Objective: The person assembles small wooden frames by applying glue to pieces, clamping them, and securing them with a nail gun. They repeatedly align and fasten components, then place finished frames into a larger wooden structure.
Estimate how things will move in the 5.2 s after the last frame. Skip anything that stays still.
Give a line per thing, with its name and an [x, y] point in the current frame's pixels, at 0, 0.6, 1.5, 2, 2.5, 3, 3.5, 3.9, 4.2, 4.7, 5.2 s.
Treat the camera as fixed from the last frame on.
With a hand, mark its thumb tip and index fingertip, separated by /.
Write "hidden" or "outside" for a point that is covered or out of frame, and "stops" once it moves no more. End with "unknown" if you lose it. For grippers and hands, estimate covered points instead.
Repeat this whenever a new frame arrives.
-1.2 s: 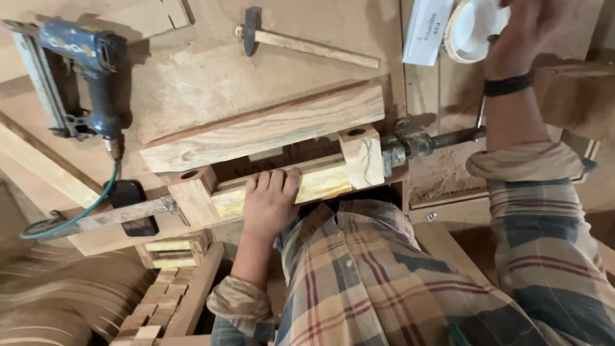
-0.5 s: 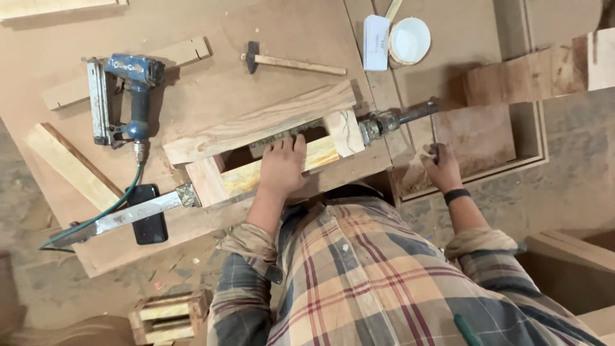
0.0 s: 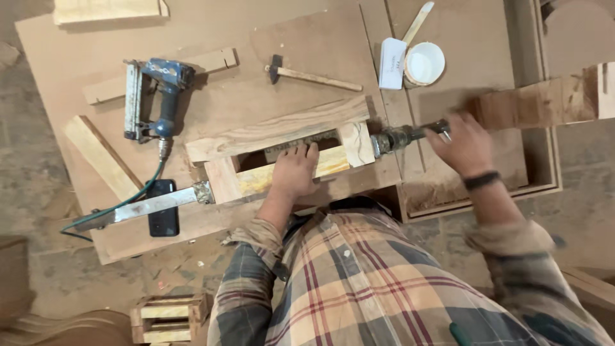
hammer with wooden handle: [310, 78] [316, 72] [373, 174] [317, 190] [286, 188] [306, 102] [283, 139] [280, 126] [283, 168] [282, 186] [303, 275]
left hand: [317, 181]/[314, 144] [317, 178]/[311, 150] [329, 180]/[314, 138] [255, 187]/[227, 153] [253, 193]/[224, 156] [252, 192]/[223, 159] [251, 195]/[222, 161] [250, 194]/[224, 162] [243, 189]/[226, 160] [248, 201]/[232, 163] [259, 213]/[257, 172]
right hand: [424, 136]/[439, 119] [338, 85]/[345, 74] [390, 197]/[388, 211] [340, 207]/[349, 218] [310, 202]/[318, 198] [337, 140]/[319, 114] [317, 127]/[302, 118] [315, 141]/[303, 121] [316, 179]/[318, 168] [301, 205]/[309, 195] [325, 262]/[313, 267]

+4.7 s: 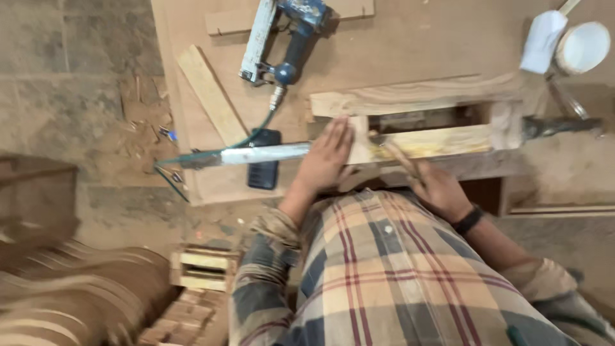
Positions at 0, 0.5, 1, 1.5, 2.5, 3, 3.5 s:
hammer with wooden handle: [399, 157] [413, 254] [351, 250] [322, 214] [410, 192] [474, 163] [429, 83]
left hand: [355, 165]/[352, 123] [366, 181]/[378, 137] [351, 195]/[372, 146] [344, 180]/[366, 140] [353, 165]/[360, 132] [346, 167]/[348, 134] [352, 175]/[347, 154]
right hand: [412, 180]/[418, 171] [428, 242]/[414, 244] [366, 239]/[352, 235] [335, 210]/[324, 208] [390, 213]/[394, 213] [475, 192]/[481, 192] [448, 97]/[450, 84]

